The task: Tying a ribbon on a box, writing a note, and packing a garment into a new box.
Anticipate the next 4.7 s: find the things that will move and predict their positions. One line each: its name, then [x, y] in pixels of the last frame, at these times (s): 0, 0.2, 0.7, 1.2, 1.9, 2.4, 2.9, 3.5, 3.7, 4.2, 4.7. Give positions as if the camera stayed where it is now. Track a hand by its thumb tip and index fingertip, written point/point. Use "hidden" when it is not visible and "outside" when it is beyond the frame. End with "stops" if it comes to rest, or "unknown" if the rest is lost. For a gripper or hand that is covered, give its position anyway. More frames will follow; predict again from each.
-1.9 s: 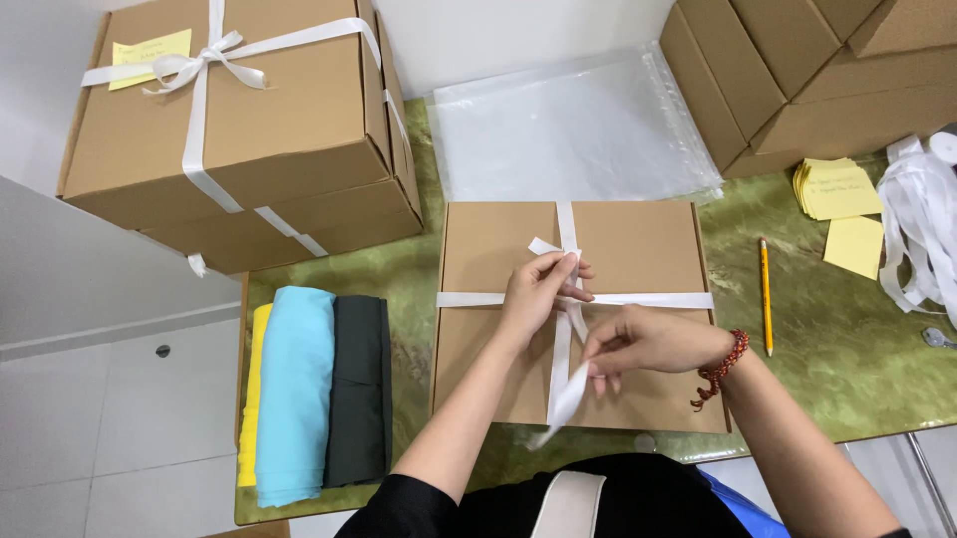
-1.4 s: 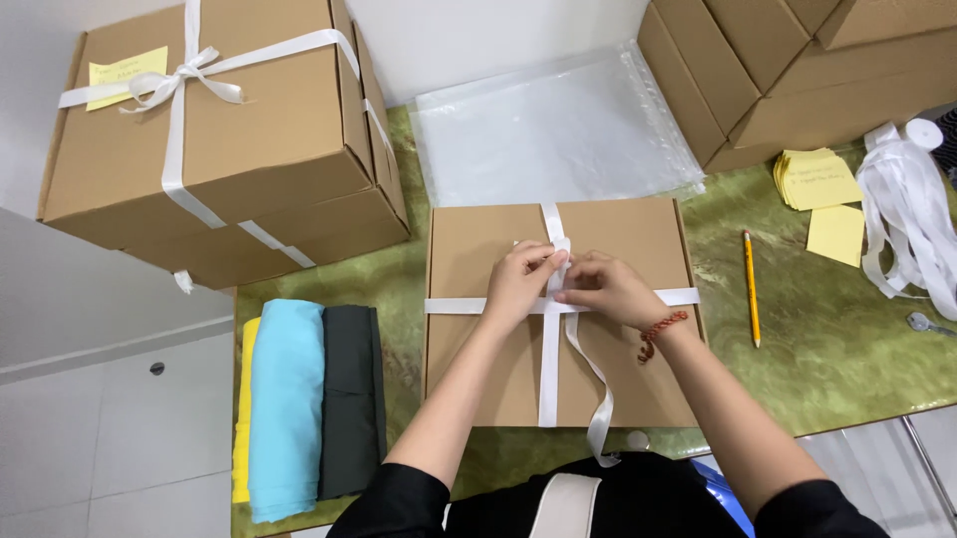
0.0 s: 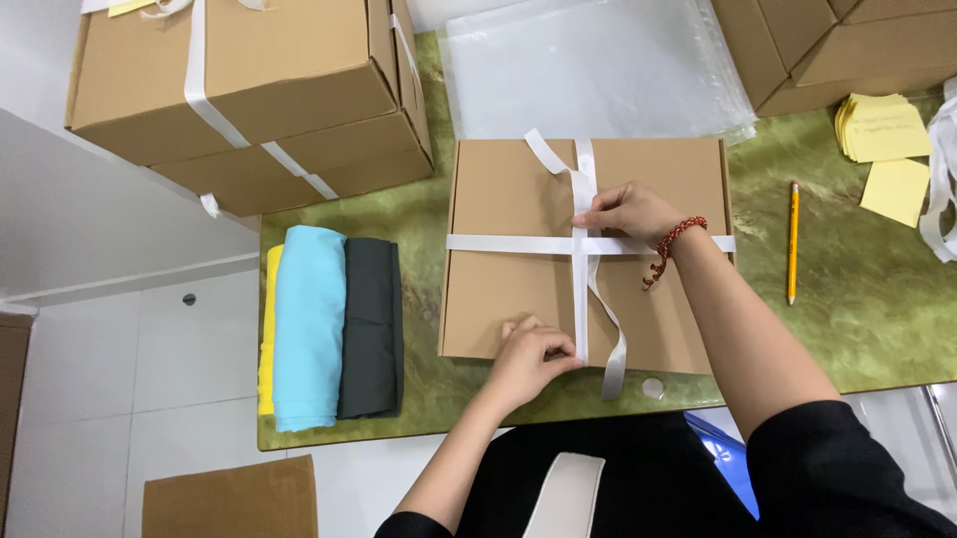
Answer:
left hand: [581, 366]/[574, 362] [584, 368]/[574, 362] [588, 359]/[579, 355] [574, 224]/[559, 207] [572, 215]/[569, 213] [572, 214]/[569, 211] [591, 220]/[588, 216] [588, 231]/[582, 201] [586, 231]/[577, 209] [580, 211]/[585, 218] [547, 193]/[552, 188]
right hand: [576, 227]/[587, 226] [571, 231]/[583, 231] [574, 222]/[585, 224] [568, 209]/[578, 210] [598, 291]/[585, 287] [582, 313]/[593, 312] [587, 280]/[582, 280] [543, 242]/[542, 245] [518, 204]/[516, 209] [569, 210]/[565, 190] [618, 224]/[616, 224]

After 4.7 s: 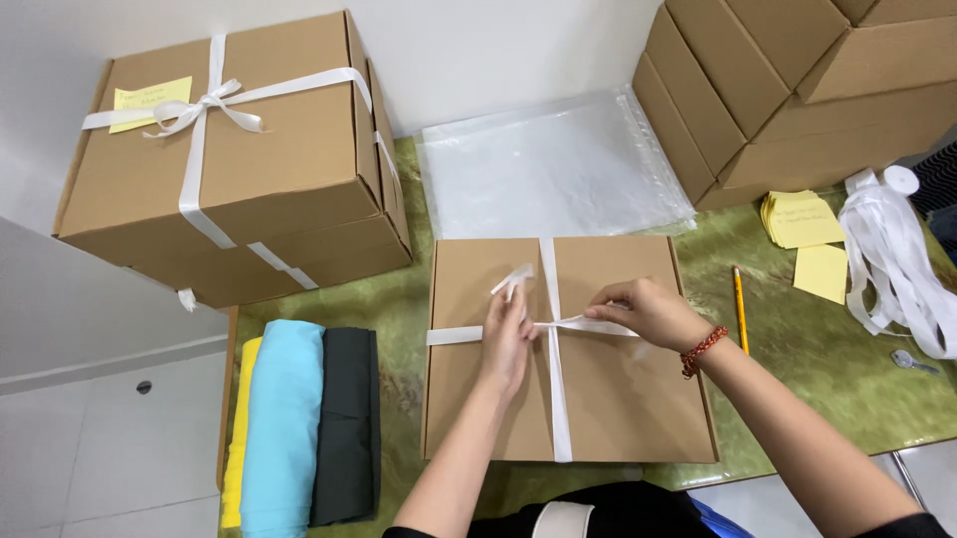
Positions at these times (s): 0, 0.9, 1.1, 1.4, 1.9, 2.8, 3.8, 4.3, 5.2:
left hand: [521, 286]/[525, 281] [442, 310]/[432, 301] [534, 359]/[524, 336] [534, 355]/[524, 348] [538, 358]/[534, 355] [524, 358]/[522, 357] [525, 372]/[517, 369] [526, 381]/[521, 365] [504, 324]/[502, 332]
right hand: [588, 314]/[585, 312] [604, 354]/[573, 339] [602, 352]/[574, 341] [599, 351]/[576, 344] [590, 352]/[576, 343] [586, 354]/[574, 345] [588, 353]/[576, 342] [593, 356]/[593, 345] [603, 331]/[592, 346]

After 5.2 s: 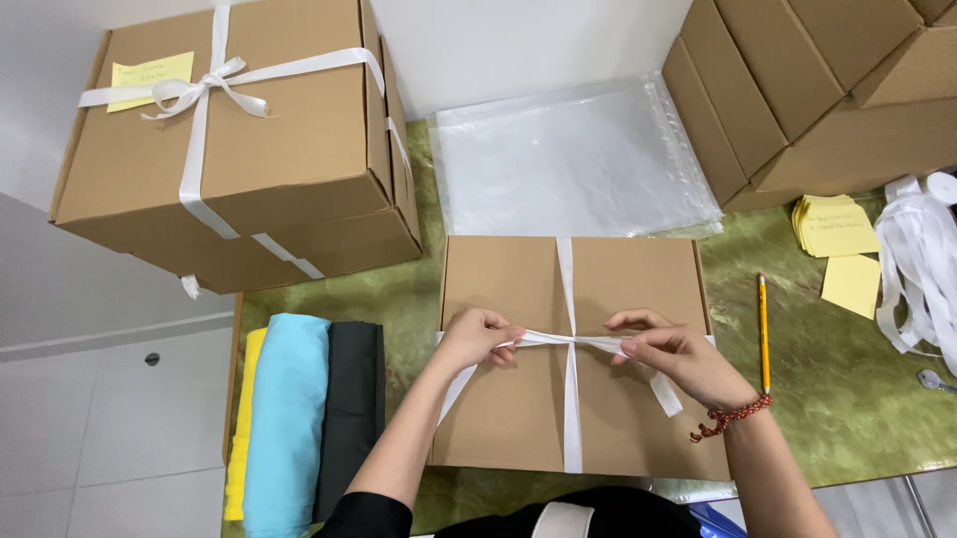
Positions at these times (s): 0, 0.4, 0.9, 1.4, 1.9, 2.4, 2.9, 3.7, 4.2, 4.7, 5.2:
white ribbon: [570, 339] [563, 346] [562, 349] [572, 347] [568, 359] [572, 355] [573, 354] [574, 366] [580, 371] [579, 361] [579, 369]
left hand: [519, 330]/[517, 337] [522, 321]/[518, 330] [566, 318]/[566, 322] [577, 335]/[583, 325] [578, 367]/[595, 344] [584, 362]/[590, 341] [579, 357]/[584, 341] [561, 368]/[589, 372] [565, 380]/[585, 384] [568, 374]/[579, 373] [566, 375]/[576, 374]
right hand: [626, 349]/[613, 363] [586, 357]/[598, 389] [575, 359]/[578, 385] [578, 358]/[563, 353] [579, 369]/[557, 357] [582, 371]/[561, 352] [582, 372]/[592, 346] [587, 364]/[581, 372] [590, 362]/[583, 362] [586, 356]/[580, 338] [587, 368]/[585, 357]

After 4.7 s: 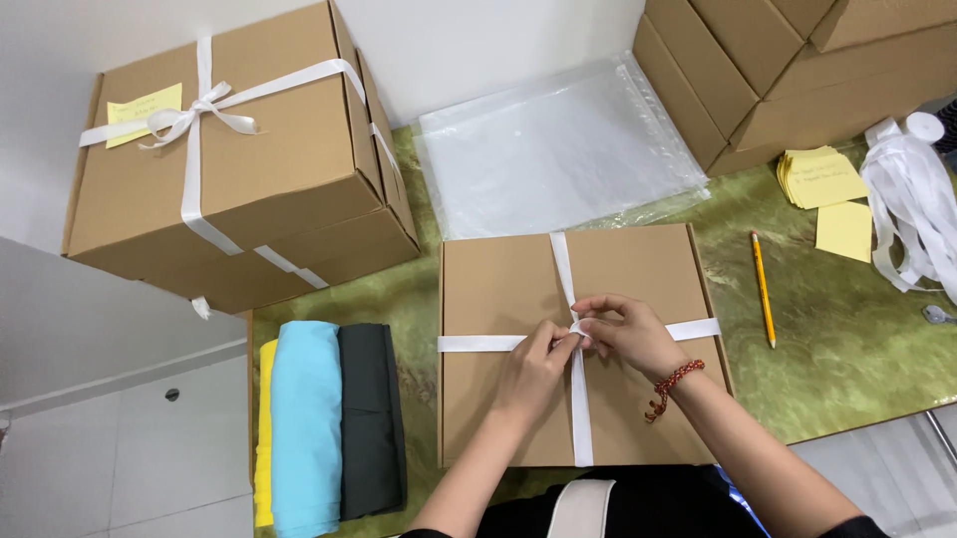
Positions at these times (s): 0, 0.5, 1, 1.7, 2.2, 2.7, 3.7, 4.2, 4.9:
left hand: [568, 349]/[577, 346] [566, 351]/[576, 348] [566, 348]/[580, 345] [566, 343]/[583, 345] [560, 344]/[582, 335] [568, 345]/[580, 331] [538, 339]/[538, 339] [532, 342]/[532, 338] [570, 360]/[570, 342]
right hand: [584, 329]/[577, 314] [585, 341]/[583, 332] [575, 342]/[576, 340] [580, 343]/[584, 346] [591, 346]/[589, 342] [599, 343]/[596, 339] [622, 344]/[623, 342] [615, 348]/[617, 342] [587, 342]/[586, 318]

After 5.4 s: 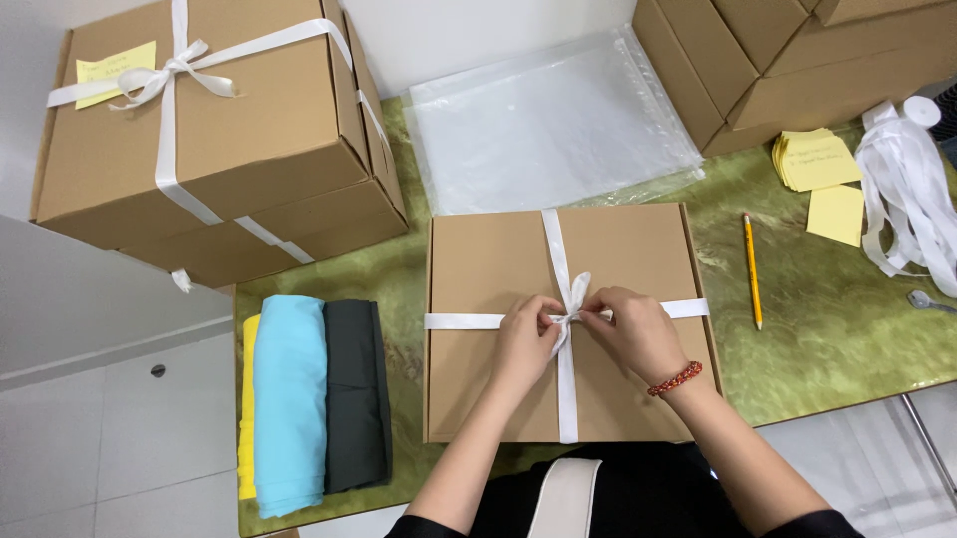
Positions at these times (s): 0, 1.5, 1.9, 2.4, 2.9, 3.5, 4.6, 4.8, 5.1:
left hand: [555, 329]/[558, 311] [549, 311]/[560, 299] [548, 315]/[559, 296] [556, 320]/[539, 300] [561, 342]/[554, 340] [551, 304]/[538, 304] [556, 311]/[545, 291] [563, 320]/[563, 313] [552, 322]/[550, 315]
right hand: [584, 319]/[587, 314] [571, 331]/[566, 319] [563, 321]/[563, 313] [571, 310]/[571, 307] [565, 312]/[565, 306] [581, 292]/[584, 287] [593, 304]/[606, 285] [594, 318]/[605, 292] [616, 316]/[623, 296]

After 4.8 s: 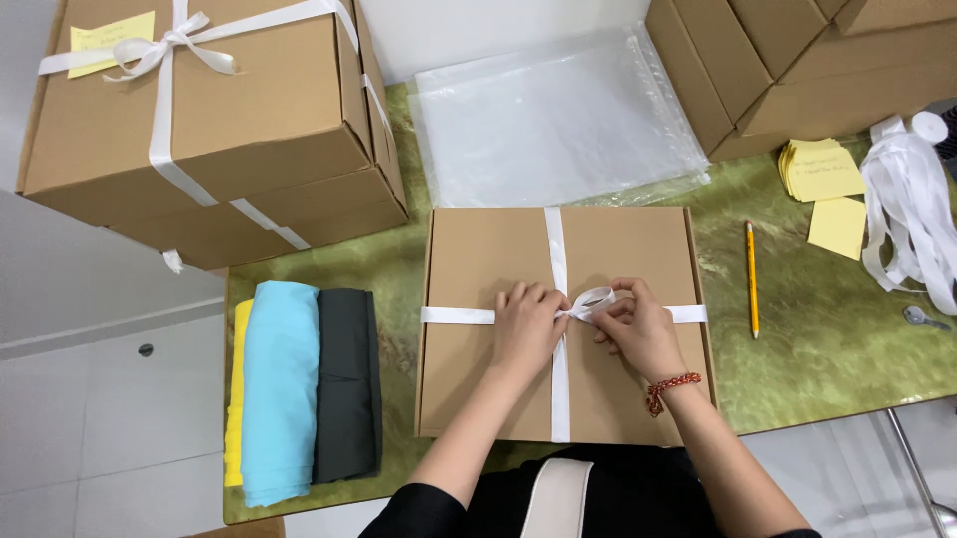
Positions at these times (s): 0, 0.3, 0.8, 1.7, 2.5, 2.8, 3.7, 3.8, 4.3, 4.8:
white ribbon: [567, 312] [558, 314] [556, 312] [544, 312] [549, 314] [548, 312] [560, 306] [564, 308] [563, 304] [552, 309]
yellow pencil: [752, 279] [752, 279] [752, 279] [752, 279] [752, 279] [752, 279] [752, 279] [752, 279] [752, 279] [733, 272]
left hand: [564, 320]/[564, 312] [553, 320]/[551, 314] [511, 286]/[509, 288] [525, 308]/[527, 302] [553, 345]/[555, 338] [558, 344]/[563, 341] [551, 313]/[550, 306] [561, 318]/[562, 304] [563, 309]/[561, 300] [652, 280]/[655, 274]
right hand: [596, 319]/[608, 293] [617, 318]/[625, 298] [722, 297]/[740, 283] [545, 317]/[544, 307] [552, 304]/[561, 307] [549, 312]/[555, 305] [580, 320]/[588, 309] [581, 318]/[585, 312] [652, 281]/[657, 272] [731, 306]/[738, 296]

